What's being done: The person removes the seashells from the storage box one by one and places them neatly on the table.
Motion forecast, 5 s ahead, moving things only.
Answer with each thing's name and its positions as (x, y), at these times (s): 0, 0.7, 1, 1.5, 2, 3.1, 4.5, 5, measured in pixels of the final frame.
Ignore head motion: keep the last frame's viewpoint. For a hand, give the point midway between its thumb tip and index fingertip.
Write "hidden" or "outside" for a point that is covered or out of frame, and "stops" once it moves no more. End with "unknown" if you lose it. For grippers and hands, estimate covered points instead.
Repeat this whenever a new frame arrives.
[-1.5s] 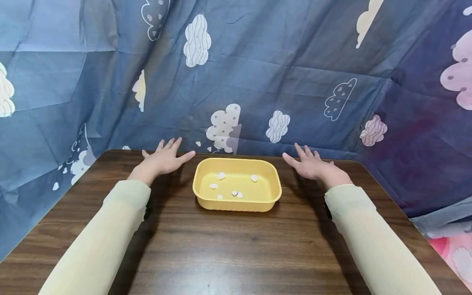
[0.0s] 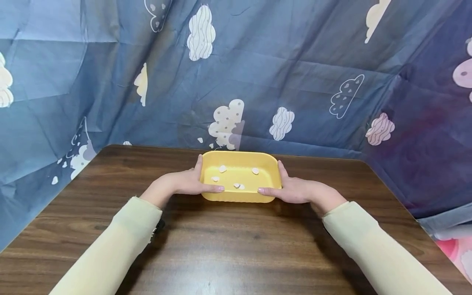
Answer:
small white seashell: (242, 187) (243, 182) (242, 183) (242, 183) (242, 183) hidden (244, 161) (233, 182)
right hand: (278, 173) (278, 169) (278, 167) (252, 152) (247, 180) (252, 183) (249, 163) (239, 185)

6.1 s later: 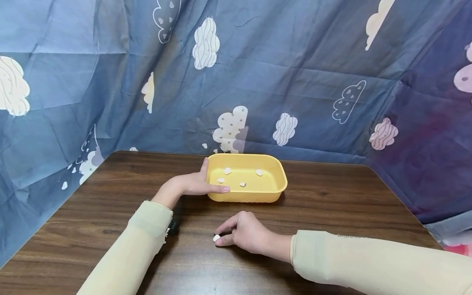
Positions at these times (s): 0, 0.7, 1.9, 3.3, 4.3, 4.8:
small white seashell: (243, 184) (243, 184) (242, 185) (242, 159) (232, 226) (230, 234)
right hand: (221, 241) (229, 180) (250, 187) (247, 158) (236, 225) (233, 236)

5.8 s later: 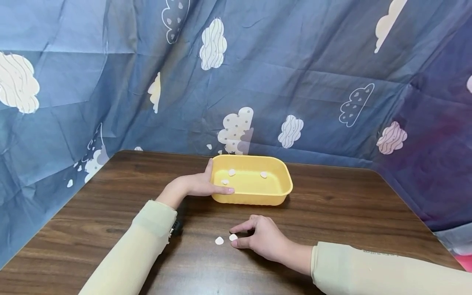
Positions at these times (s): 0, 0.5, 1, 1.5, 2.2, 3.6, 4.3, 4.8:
larger white seashell: (232, 172) (232, 172) (232, 172) (232, 172) (232, 172) (236, 177) (241, 151) (248, 142)
right hand: (237, 239) (237, 238) (250, 166) (256, 158) (233, 151) (244, 180) (246, 152) (252, 143)

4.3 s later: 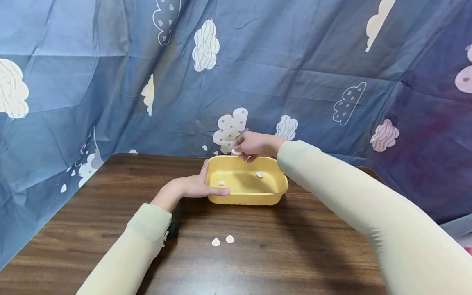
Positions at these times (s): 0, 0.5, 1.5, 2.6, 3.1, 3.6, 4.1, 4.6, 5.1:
larger white seashell: (236, 152) (242, 143) (242, 169) (247, 231) (246, 235) stops
right hand: (241, 152) (247, 144) (247, 171) (252, 232) (251, 237) (250, 238) (250, 238) (250, 236) (249, 201)

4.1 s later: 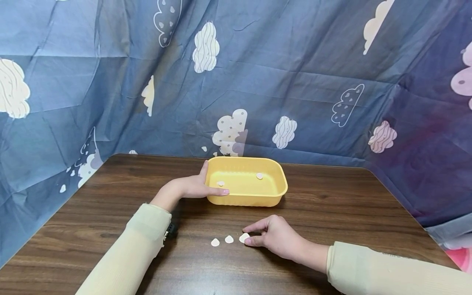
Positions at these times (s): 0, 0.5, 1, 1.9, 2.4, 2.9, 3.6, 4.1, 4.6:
larger white seashell: (260, 175) (260, 175) (260, 175) (260, 175) (239, 183) (235, 185) (236, 184) (240, 175) (242, 171)
right hand: (250, 238) (249, 237) (248, 201) (257, 159) (251, 167) (242, 181) (241, 185) (246, 177) (246, 172)

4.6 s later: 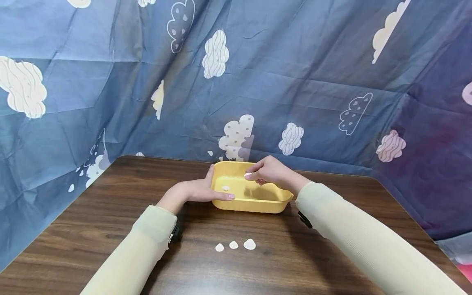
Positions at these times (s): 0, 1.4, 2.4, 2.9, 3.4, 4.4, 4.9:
larger white seashell: (249, 175) (262, 199) (267, 196) (268, 196) (264, 198) (268, 241) (265, 243)
right hand: (252, 177) (266, 200) (268, 198) (270, 196) (267, 200) (271, 242) (268, 245)

